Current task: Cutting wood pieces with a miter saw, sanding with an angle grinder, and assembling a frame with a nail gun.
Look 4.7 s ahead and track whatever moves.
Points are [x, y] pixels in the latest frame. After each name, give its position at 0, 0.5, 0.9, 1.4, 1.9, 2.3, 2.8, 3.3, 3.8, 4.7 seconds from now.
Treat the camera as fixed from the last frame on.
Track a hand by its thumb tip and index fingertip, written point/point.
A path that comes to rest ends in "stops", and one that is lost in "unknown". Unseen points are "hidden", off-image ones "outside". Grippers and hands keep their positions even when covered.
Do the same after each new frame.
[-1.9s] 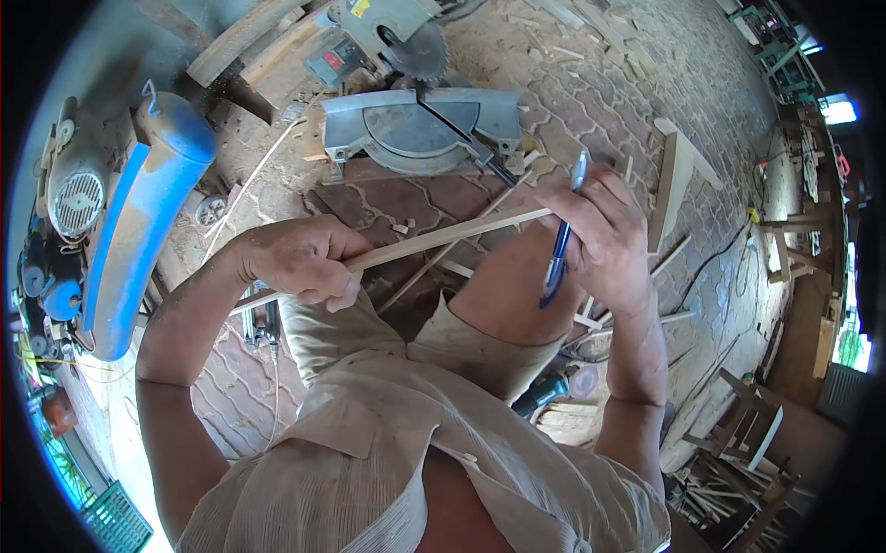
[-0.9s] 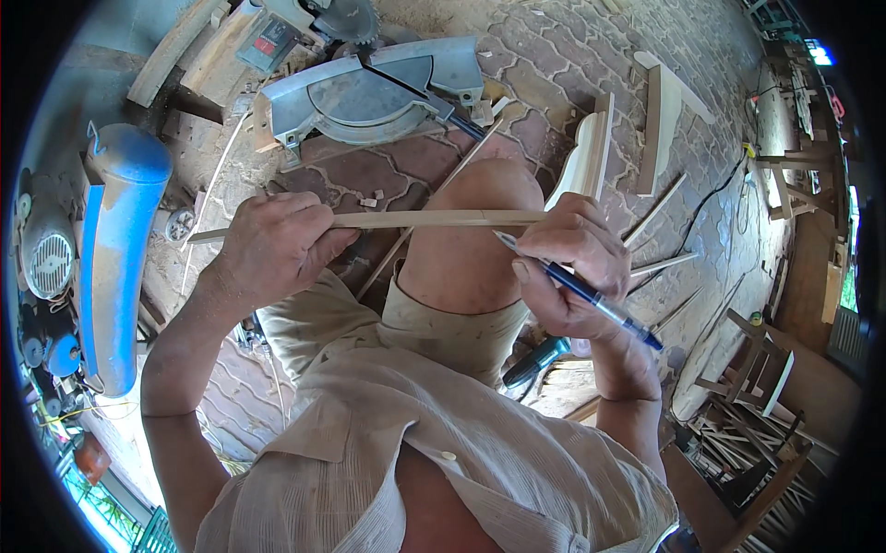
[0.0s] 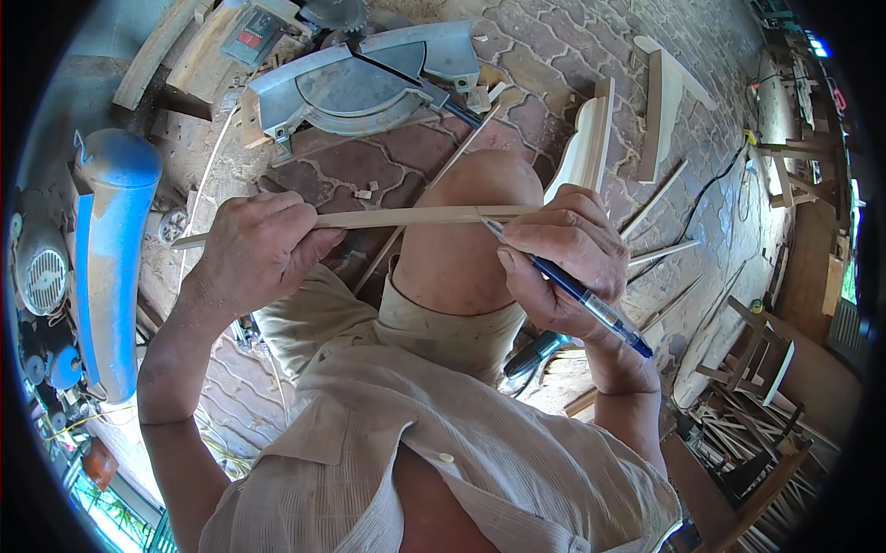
thin wooden strip: [395, 217] [392, 215] [389, 217] [382, 216] [369, 209] [373, 207] [374, 203] [373, 202] [321, 102] [347, 66]
blue pen: [570, 286] [572, 284] [571, 281] [602, 277] [627, 248] [605, 237] [596, 231] [593, 229] [606, 114] hidden
left hand: [333, 238]/[298, 237] [333, 238]/[297, 237] [331, 240]/[297, 238] [328, 239]/[295, 239] [301, 230]/[283, 233] [307, 228]/[288, 234] [308, 225]/[289, 228] [304, 225]/[286, 228] [282, 135]/[269, 135] [289, 99]/[291, 96]
right hand: [512, 244]/[517, 235] [514, 243]/[518, 232] [514, 240]/[519, 233] [530, 264]/[536, 255] [557, 218]/[557, 197] [525, 217]/[522, 208] [515, 209]/[512, 202] [509, 211]/[509, 204] [564, 80]/[551, 65] [417, 42]/[421, 24]

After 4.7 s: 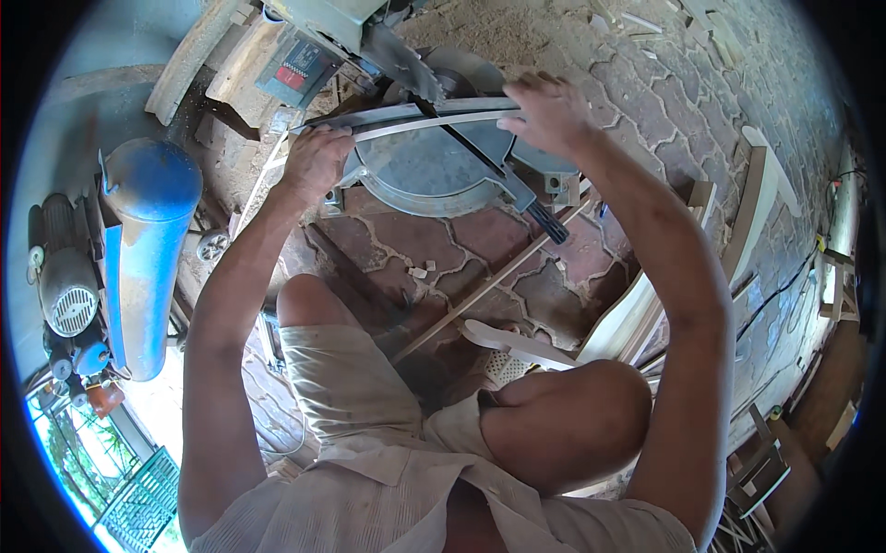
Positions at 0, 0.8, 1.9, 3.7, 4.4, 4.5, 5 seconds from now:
thin wooden strip: [418, 124] [404, 116] [400, 131] [387, 117] [396, 117] stops
miter saw: [417, 94] [417, 94] [402, 128] [401, 110] [417, 105] stops
left hand: [346, 148]/[348, 144] [311, 134]/[289, 140] outside outside [279, 90]/[283, 91] stops
right hand: [510, 112]/[519, 88] [502, 122]/[525, 96] [477, 157]/[497, 142] [477, 150]/[495, 121] stops

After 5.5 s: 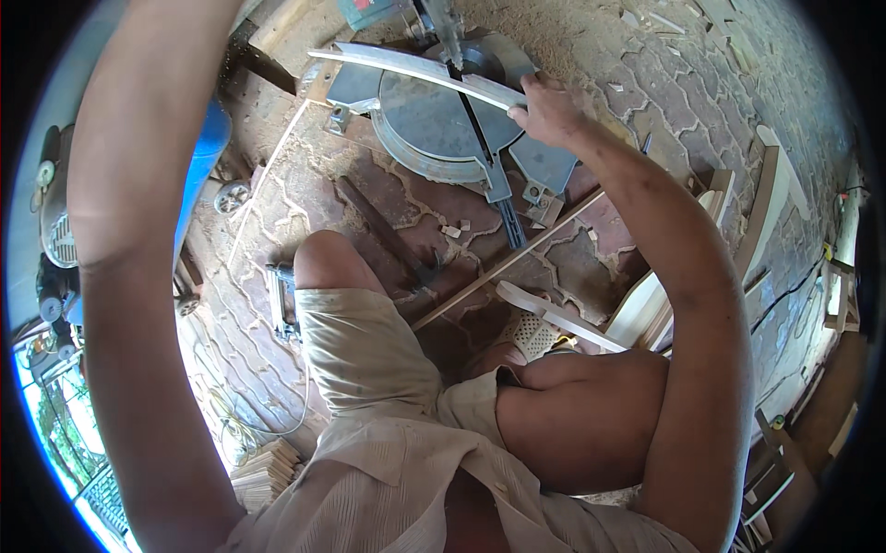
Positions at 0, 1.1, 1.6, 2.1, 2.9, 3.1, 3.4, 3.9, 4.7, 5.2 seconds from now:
thin wooden strip: [426, 76] [472, 93] hidden hidden hidden [443, 79] [465, 88] [480, 96] [449, 85] [419, 77]
miter saw: [448, 53] [488, 124] hidden hidden [478, 123] [467, 109] [461, 104] [497, 122] [466, 87] [453, 48]
right hand: [508, 106]/[524, 86] [529, 116]/[529, 102] [545, 128]/[545, 110] [513, 91]/[503, 69] [512, 107]/[525, 85] [515, 107]/[525, 86] [516, 110]/[516, 96] [531, 116]/[526, 97] [511, 103]/[512, 88] [511, 111]/[521, 90]

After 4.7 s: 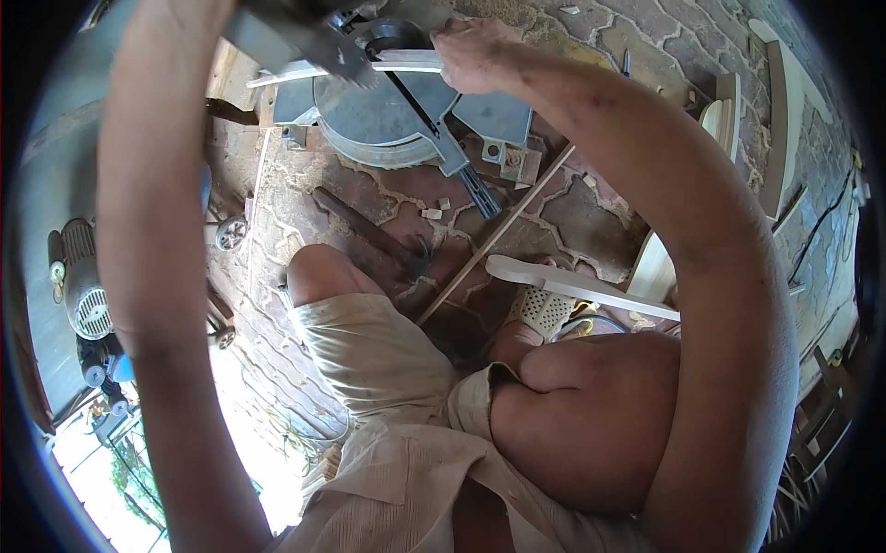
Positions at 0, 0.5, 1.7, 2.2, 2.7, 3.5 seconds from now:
thin wooden strip: [385, 65] [355, 67] [378, 70] [378, 69] [360, 65] [387, 66]
miter saw: [357, 66] [303, 42] [365, 50] [365, 50] [337, 40] [357, 73]

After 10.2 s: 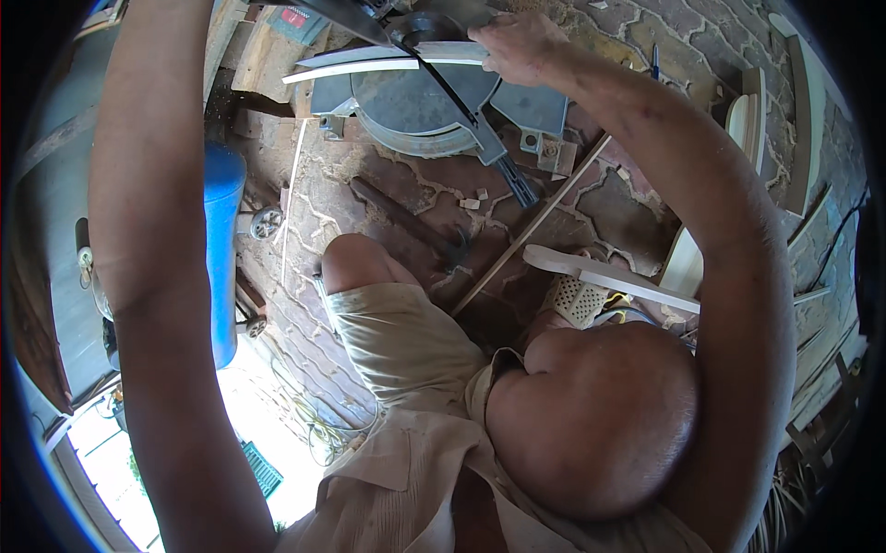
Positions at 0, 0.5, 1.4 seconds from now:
thin wooden strip: [399, 64] [431, 55] [440, 59]

